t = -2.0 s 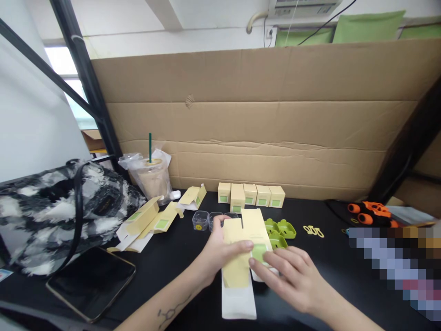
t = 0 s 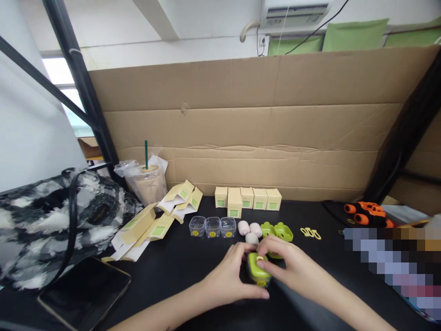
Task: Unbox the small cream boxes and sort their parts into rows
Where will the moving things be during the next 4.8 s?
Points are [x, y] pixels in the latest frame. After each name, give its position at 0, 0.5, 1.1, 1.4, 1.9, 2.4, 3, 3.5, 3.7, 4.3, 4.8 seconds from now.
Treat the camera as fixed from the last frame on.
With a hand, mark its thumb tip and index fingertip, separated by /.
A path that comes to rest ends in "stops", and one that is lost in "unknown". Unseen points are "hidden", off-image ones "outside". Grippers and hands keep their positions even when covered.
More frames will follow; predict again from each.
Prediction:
green plastic lid: [258, 266] [256, 266] [266, 251] [266, 249] [262, 249] [256, 235] [249, 253] [249, 253] [249, 253] [251, 256] [260, 255]
clear plastic cup: [260, 280] [257, 281] [188, 251] [189, 239] [192, 236] stops
pale pink sponge: hidden hidden [258, 261] [259, 259] [256, 259] [249, 239] [243, 259] [246, 262] [247, 262] [246, 263] [247, 258]
yellow loop clip: [260, 259] [258, 254] [274, 239] [274, 237] [270, 239] [270, 233] hidden hidden hidden hidden hidden
left hand: [268, 304]/[258, 255] [266, 297]/[254, 261] [186, 260]/[198, 241] [185, 244]/[192, 241] [190, 244]/[198, 229] [250, 236]/[251, 240] [262, 268]/[259, 244] [265, 272]/[259, 240] [265, 268]/[260, 243] [263, 271]/[263, 247] [256, 270]/[252, 247]
right hand: [260, 259]/[262, 263] [261, 254]/[257, 260] [274, 240]/[270, 244] [274, 239]/[270, 244] [270, 238]/[268, 245] [265, 241]/[260, 230] [259, 272]/[247, 259] [265, 276]/[249, 265] [263, 275]/[254, 274] [264, 277]/[249, 263] [262, 269]/[251, 243]

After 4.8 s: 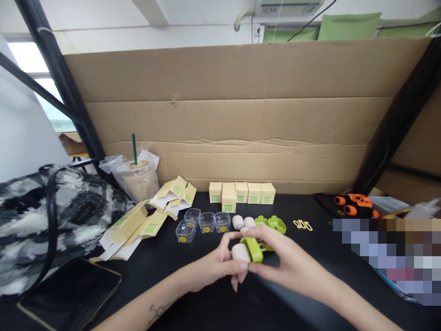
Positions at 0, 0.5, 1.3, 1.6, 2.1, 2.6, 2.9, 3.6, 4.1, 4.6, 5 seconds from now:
green plastic lid: [254, 249] [273, 242] [268, 243] [252, 249] [243, 254] [242, 254] [247, 264] [290, 239] [284, 239] [280, 236] [280, 236]
pale pink sponge: [240, 253] [235, 244] [235, 236] stops
yellow loop clip: hidden hidden hidden hidden [252, 250] [250, 249] [249, 252] [248, 260] [249, 259] [248, 269] [295, 222]
left hand: [249, 265]/[246, 241] [241, 255]/[242, 235] [235, 241]/[238, 235] [247, 248]/[248, 250] [253, 255]/[252, 252] [253, 254]/[250, 252] [255, 262]/[249, 258] [253, 262]/[244, 257] [252, 260]/[247, 257] [253, 264]/[240, 252] [252, 260]/[245, 259]
right hand: [256, 262]/[244, 237] [274, 253]/[266, 238] [267, 252]/[258, 231] [253, 263]/[250, 236] [252, 252]/[254, 257] [250, 254]/[248, 252] [251, 279]/[233, 252] [297, 246]/[302, 253] [292, 245]/[288, 236] [255, 272]/[246, 264] [295, 225]/[291, 224]

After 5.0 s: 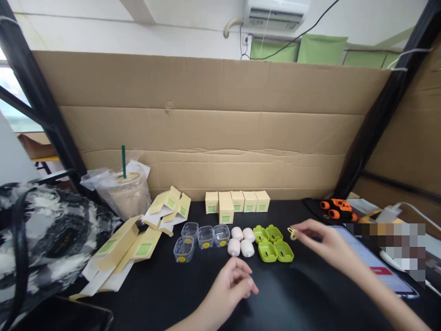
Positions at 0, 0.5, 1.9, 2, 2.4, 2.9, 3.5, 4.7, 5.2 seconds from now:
cream box with green label: [226, 209] [226, 209] [246, 255] [246, 266] [238, 256] [237, 253] [236, 245] [238, 249] [234, 242]
yellow loop clip: [293, 233] [307, 233] stops
green plastic lid: hidden hidden hidden hidden hidden hidden [254, 267] [262, 286] [262, 286]
clear plastic cup: hidden hidden hidden hidden hidden hidden [246, 259] [260, 302] [260, 302]
yellow loop clip: hidden hidden hidden hidden hidden [243, 257] [265, 276] hidden hidden
left hand: [259, 278]/[249, 275] [252, 286]/[251, 280] [246, 278]/[241, 240] [247, 282]/[248, 245] [237, 267]/[235, 236] [236, 265]/[237, 267] [233, 260]/[237, 267] [238, 249]/[234, 235] [229, 236]/[226, 232]
right hand: [293, 235]/[289, 234] [298, 227]/[297, 225] [263, 259]/[249, 238] [263, 272]/[250, 251] [269, 278]/[266, 268] [263, 274]/[250, 269] [266, 275]/[262, 280] [270, 267]/[252, 269] [272, 291]/[266, 303]

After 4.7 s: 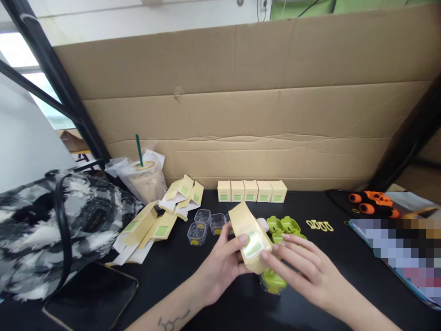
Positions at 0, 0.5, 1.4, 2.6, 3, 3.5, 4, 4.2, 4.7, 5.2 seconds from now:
cream box with green label: [249, 238] [245, 231] [246, 220] [174, 181] stops
green plastic lid: [274, 278] [274, 278] [274, 278] [269, 277] [279, 249] [281, 245] [261, 254] [256, 256] [252, 264] [253, 263]
clear plastic cup: [271, 289] [271, 289] [271, 289] [271, 289] [243, 271] [216, 234] stops
pale pink sponge: hidden hidden hidden hidden [270, 258] [273, 252] [254, 261] [248, 259] [246, 272] [248, 272]
yellow loop clip: hidden hidden [274, 272] [272, 269] [291, 242] [295, 240] [273, 249] hidden hidden hidden
left hand: [249, 238]/[245, 224] [239, 225]/[238, 220] [226, 244]/[250, 233] [264, 306]/[262, 247] [243, 287]/[250, 257] [212, 242]/[221, 226] [254, 247]/[259, 258] [256, 261]/[243, 253] [265, 282]/[253, 239] [266, 279]/[253, 236]
right hand: [283, 260]/[263, 260] [284, 284]/[277, 294] [280, 244]/[265, 238] [273, 266]/[275, 275] [287, 244]/[287, 249] [291, 240]/[292, 247] [270, 255]/[267, 248] [261, 274]/[257, 255] [270, 285]/[251, 258] [269, 285]/[255, 272]

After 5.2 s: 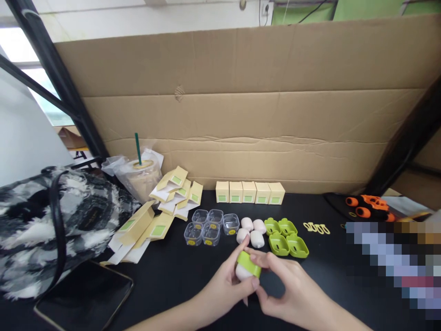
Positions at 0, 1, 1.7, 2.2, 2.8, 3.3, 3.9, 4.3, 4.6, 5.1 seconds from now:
green plastic lid: [249, 265] [272, 255] [261, 252] [261, 263] [264, 273] [260, 270] [258, 271] [293, 278] stops
pale pink sponge: [243, 273] [251, 258] [252, 260] stops
yellow loop clip: hidden hidden [276, 245] [266, 256] [251, 271] [249, 266] [310, 225] [309, 225] [307, 226] [303, 227]
left hand: [261, 280]/[249, 237] [250, 266]/[253, 249] [265, 269]/[256, 233] [257, 265]/[258, 241] [268, 296]/[267, 257] [269, 296]/[259, 260] [259, 289]/[254, 256] [294, 304]/[295, 271] [293, 290]/[292, 275] [292, 285]/[291, 255]
right hand: [264, 287]/[250, 273] [272, 266]/[275, 240] [264, 257]/[257, 254] [265, 262]/[260, 265] [269, 274]/[268, 275] [266, 269]/[262, 274] [303, 221]/[304, 225] [303, 223]/[303, 226] [301, 213]/[299, 216] [272, 192]/[269, 185]

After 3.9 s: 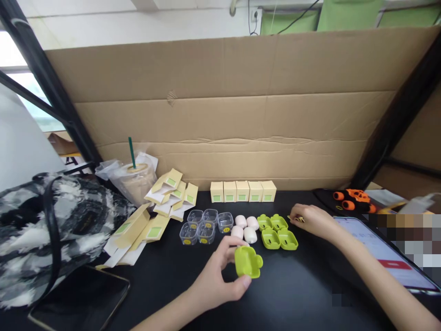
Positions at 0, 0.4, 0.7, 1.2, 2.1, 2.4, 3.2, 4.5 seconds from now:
cream box with green label: [269, 191] [269, 191] [269, 191] [268, 192] [244, 236] [245, 236] [234, 221] [227, 210]
green plastic lid: [248, 262] [280, 267] [282, 266] [280, 265] [271, 263] stops
green-lidded clear sponge case: hidden hidden hidden hidden hidden hidden [241, 227] [257, 288]
left hand: [250, 280]/[246, 250] [282, 291]/[284, 261] [283, 280]/[282, 266] [281, 275]/[281, 248] [248, 250]/[249, 218] [244, 247]/[249, 219] [230, 235]/[233, 241] [226, 212]/[219, 207]
right hand: [294, 216]/[295, 220] [294, 218]/[293, 221] [291, 209]/[290, 211] [264, 190]/[262, 183] [258, 242]/[247, 223] [257, 238]/[250, 220] [256, 243]/[249, 236] [260, 259]/[254, 253]

